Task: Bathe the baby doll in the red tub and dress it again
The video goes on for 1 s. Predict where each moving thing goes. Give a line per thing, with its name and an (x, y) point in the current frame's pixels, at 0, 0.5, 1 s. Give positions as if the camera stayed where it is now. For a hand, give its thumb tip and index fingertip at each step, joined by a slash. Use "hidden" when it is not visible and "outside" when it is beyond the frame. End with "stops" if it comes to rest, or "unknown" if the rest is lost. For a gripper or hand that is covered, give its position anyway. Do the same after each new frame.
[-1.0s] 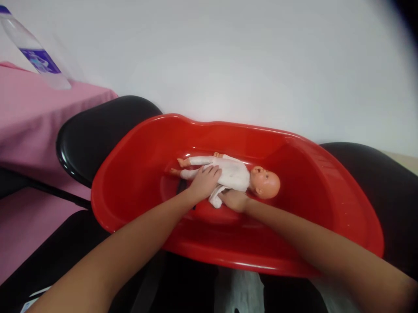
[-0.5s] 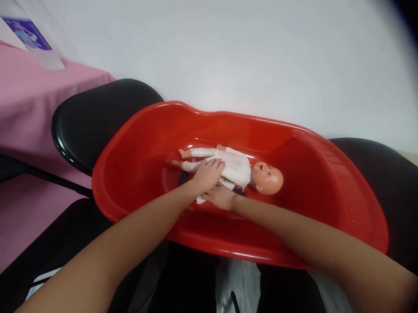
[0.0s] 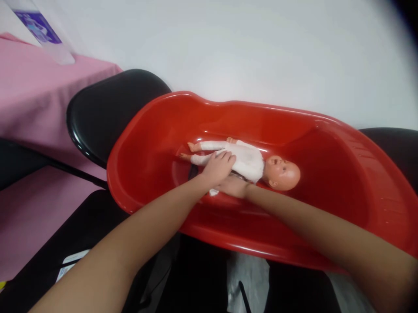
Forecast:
white washcloth: (215, 190) (236, 190) (238, 187)
right hand: (217, 185)/(210, 182) (239, 191)/(234, 188) (245, 188)/(239, 184)

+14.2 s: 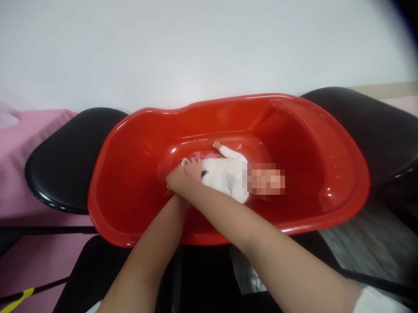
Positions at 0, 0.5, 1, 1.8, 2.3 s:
white washcloth: hidden (164, 185) (201, 149) (212, 151) (210, 157)

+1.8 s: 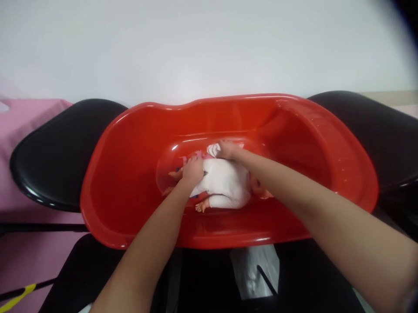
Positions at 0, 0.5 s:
left hand: (199, 167)/(202, 158) (207, 164)/(212, 154)
right hand: (215, 155)/(218, 146) (211, 160)/(212, 154)

